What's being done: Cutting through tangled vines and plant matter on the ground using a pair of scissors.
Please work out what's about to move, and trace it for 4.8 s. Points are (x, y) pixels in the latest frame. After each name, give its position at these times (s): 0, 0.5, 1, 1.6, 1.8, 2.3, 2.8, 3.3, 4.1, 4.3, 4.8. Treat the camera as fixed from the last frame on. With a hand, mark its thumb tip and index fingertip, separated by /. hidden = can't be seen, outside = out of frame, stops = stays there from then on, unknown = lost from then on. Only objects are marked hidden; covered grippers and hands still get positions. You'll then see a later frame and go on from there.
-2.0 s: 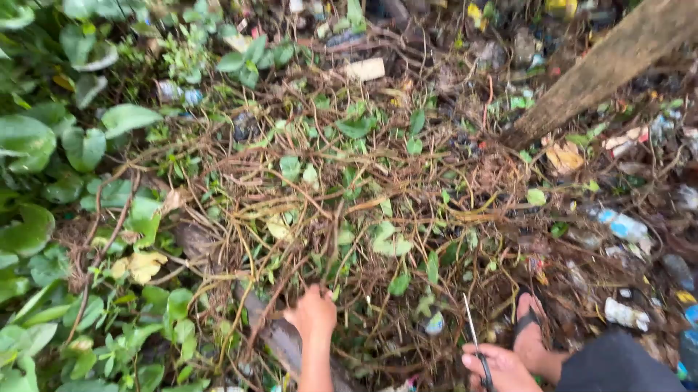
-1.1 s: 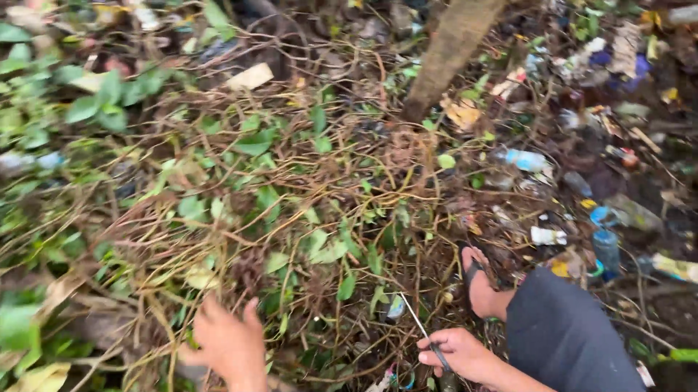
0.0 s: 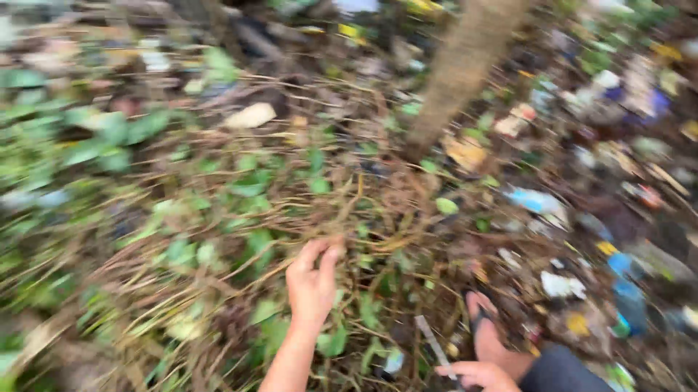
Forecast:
black-handled scissors: (443, 359) (343, 370) (305, 326) outside outside (318, 381) outside (302, 377) (330, 348) (320, 340) (329, 385)
short reddish-brown vine stem: (340, 223) (271, 377) (245, 366) (234, 350) (229, 345) (235, 343) (245, 332) (236, 349) (221, 370) (222, 376) (227, 378)
left hand: (336, 251)/(341, 244) (256, 371)/(266, 358) (242, 367)/(247, 359) outside/(158, 385) outside outside outside outside/(186, 389) outside outside outside
right hand: (462, 387)/(440, 372) outside/(325, 384) (292, 358)/(297, 361) outside outside (315, 391)/outside outside outside (327, 379)/(331, 335) (315, 367)/(320, 338) outside/(328, 371)

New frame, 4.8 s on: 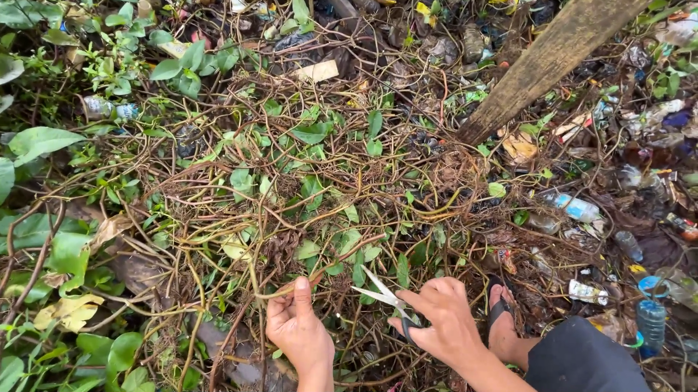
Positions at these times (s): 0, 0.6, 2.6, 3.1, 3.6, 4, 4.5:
black-handled scissors: (397, 305) (398, 327) hidden hidden (432, 350) (443, 355) (438, 348)
long yellowish leafy vine: hidden hidden (274, 289) outside (173, 297) outside outside
left hand: (301, 282)/(297, 284) (309, 280)/(307, 283) (280, 317)/(281, 319) unknown
right hand: (389, 325)/(398, 292) (384, 347)/(385, 324) unknown

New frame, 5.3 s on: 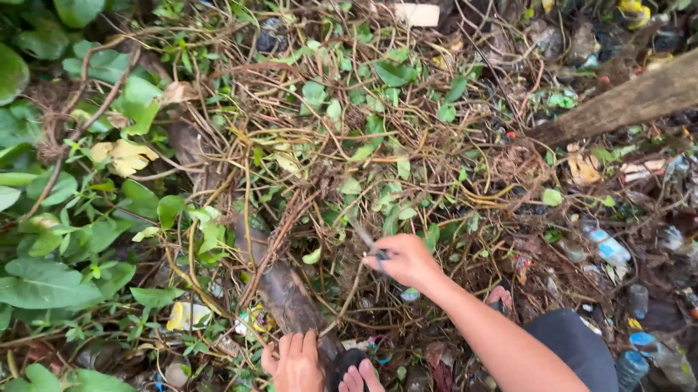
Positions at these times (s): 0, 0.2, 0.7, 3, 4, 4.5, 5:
black-handled scissors: (372, 246) (438, 260) (429, 236) (454, 223) (447, 227) (425, 294) (409, 273)
long yellowish leafy vine: (224, 318) (220, 313) (249, 306) (317, 262) (328, 263) (342, 260) (337, 253)
left hand: (313, 346)/(312, 336) (318, 313)/(317, 319) (338, 283)/(331, 285) (295, 259)/(300, 267) (313, 263)/(319, 258) (328, 266)/(339, 254) (324, 263)/(338, 254)
right hand: (365, 263)/(367, 256) (425, 281)/(424, 258) (421, 253)/(428, 241) (434, 239)/(433, 244) (429, 239)/(427, 247) (409, 314)/(396, 295) (392, 289)/(397, 296)

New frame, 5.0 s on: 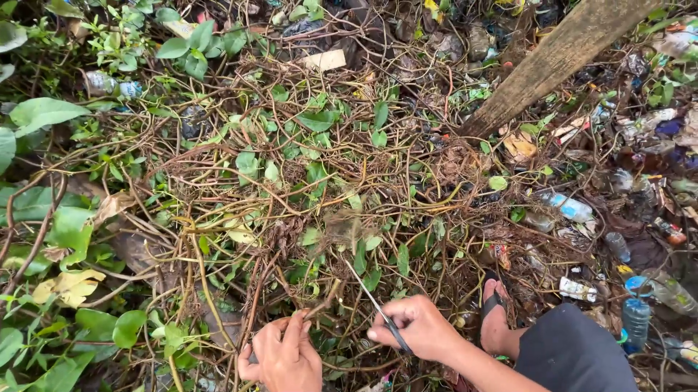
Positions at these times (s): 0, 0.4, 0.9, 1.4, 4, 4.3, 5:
black-handled scissors: (381, 311) (438, 325) (446, 338) (455, 323) (390, 251) stops
long yellowish leafy vine: (311, 313) (251, 374) outside outside hidden (233, 359) (233, 354)
left hand: (296, 330)/(307, 317) (333, 306)/(337, 280) (354, 390)/(355, 378) (235, 376)/(246, 369) unknown
right hand: (368, 334)/(376, 338) (432, 342)/(424, 338) (438, 355)/(432, 345) (460, 339)/(458, 320) (379, 266)/(377, 255) (379, 268)/(378, 261) (389, 270)/(382, 263)

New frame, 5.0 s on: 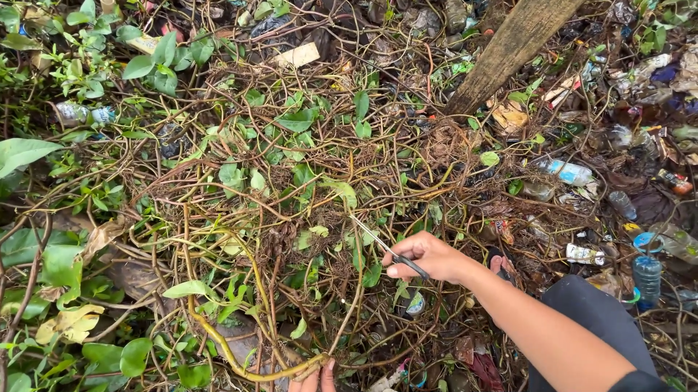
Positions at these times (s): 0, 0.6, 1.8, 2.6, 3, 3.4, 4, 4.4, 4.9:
black-handled scissors: (390, 252) (410, 277) (372, 362) (421, 349) (437, 354) (426, 388) (367, 332) (410, 357) (408, 318)
long yellowish leafy vine: (245, 373) (245, 368) (256, 361) outside outside outside (249, 376) outside outside
left hand: (331, 360)/(319, 356) (332, 358)/(325, 349) (340, 354)/(334, 345) outside outside (287, 378)/(279, 373) (327, 337)/(324, 331) outside outside
right hand: (388, 273)/(381, 265) (407, 297)/(399, 292) (366, 389)/(376, 387) (416, 368)/(405, 355) (430, 378)/(420, 358) outside (356, 356)/(365, 360) (414, 376)/(401, 364) (404, 344)/(396, 331)

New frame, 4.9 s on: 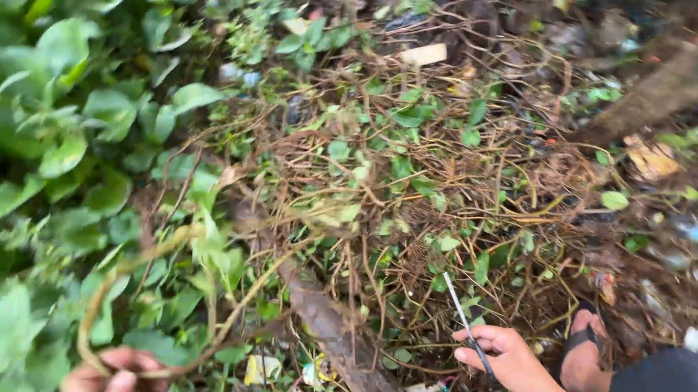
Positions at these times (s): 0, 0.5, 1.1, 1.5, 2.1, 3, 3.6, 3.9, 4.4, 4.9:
black-handled scissors: (469, 330) (473, 352) (480, 335) (482, 328) (498, 322) (529, 323) (505, 319) (488, 307) (509, 302) (519, 308)
long yellowish leafy vine: (93, 354) (223, 326) (315, 175) (365, 64) (357, 144) (412, 218) (426, 221) (431, 229) (445, 240) (431, 244)
right hand: (459, 352)/(453, 338) (466, 372)/(460, 363) (477, 353)/(468, 339) (478, 349)/(466, 336) (495, 341)/(481, 319) (515, 329)/(503, 325) (495, 344)/(489, 314) (474, 329)/(467, 302) (491, 318)/(488, 299) (496, 335)/(493, 317)

